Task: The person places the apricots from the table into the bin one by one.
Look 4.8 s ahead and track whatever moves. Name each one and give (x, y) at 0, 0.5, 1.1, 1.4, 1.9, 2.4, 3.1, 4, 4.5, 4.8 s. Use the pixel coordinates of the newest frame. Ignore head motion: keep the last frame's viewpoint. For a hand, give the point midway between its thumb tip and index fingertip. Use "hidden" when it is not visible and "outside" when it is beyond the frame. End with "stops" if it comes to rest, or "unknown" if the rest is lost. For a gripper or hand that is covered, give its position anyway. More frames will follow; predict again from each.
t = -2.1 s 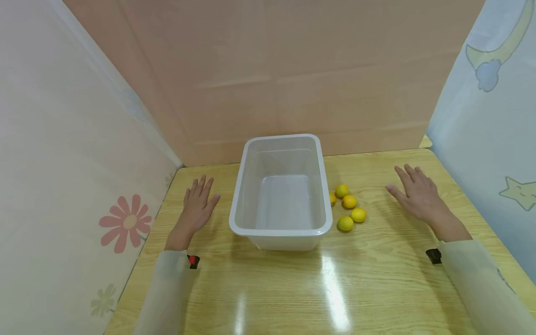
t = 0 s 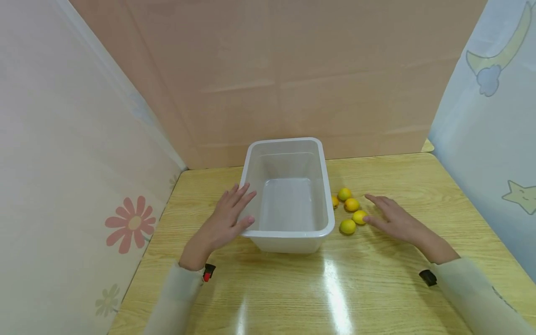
yellow apricot: (359, 217) (359, 217) (360, 217) (360, 218) (363, 206) (357, 188) (342, 176) (312, 180) (303, 188) (306, 204)
right hand: (372, 209) (370, 214) (368, 220) (368, 221) (372, 211) (367, 193) (351, 181) (319, 183) (311, 188) (314, 185)

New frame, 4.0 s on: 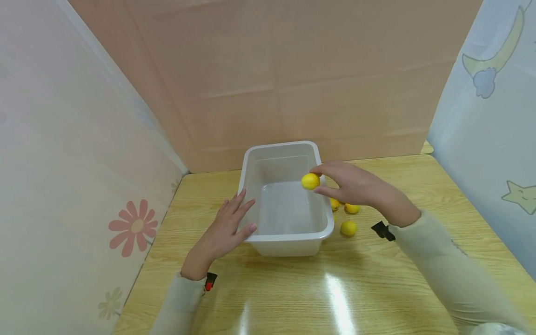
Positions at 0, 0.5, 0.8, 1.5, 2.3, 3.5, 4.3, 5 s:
yellow apricot: (311, 181) (303, 190) (304, 196) stops
orange-yellow apricot: (352, 207) (352, 207) (352, 207) (352, 207) (352, 207) (351, 205) (350, 185) (333, 178)
right hand: (319, 185) (311, 189) (315, 187) (344, 175) (360, 195) (358, 207) (356, 186) (341, 181)

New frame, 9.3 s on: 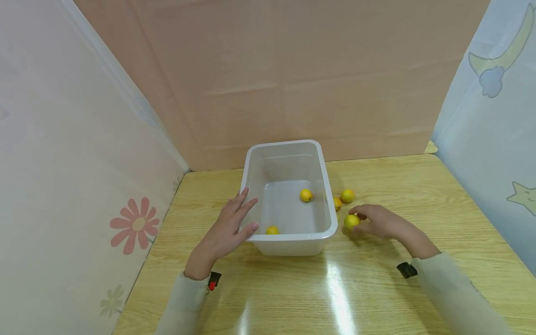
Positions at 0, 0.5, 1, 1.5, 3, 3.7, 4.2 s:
greenish-yellow apricot: (353, 221) (352, 198) (341, 185) (326, 184) (268, 234) stops
right hand: (357, 224) (358, 203) (345, 192) (330, 190) (345, 180) (352, 184) (355, 189)

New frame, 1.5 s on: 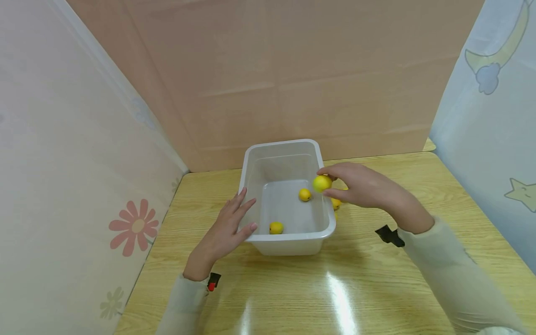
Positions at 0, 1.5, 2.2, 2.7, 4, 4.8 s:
greenish-yellow apricot: (322, 183) (265, 234) stops
right hand: (327, 189) (342, 178) (350, 183) (353, 188) (350, 190) unknown

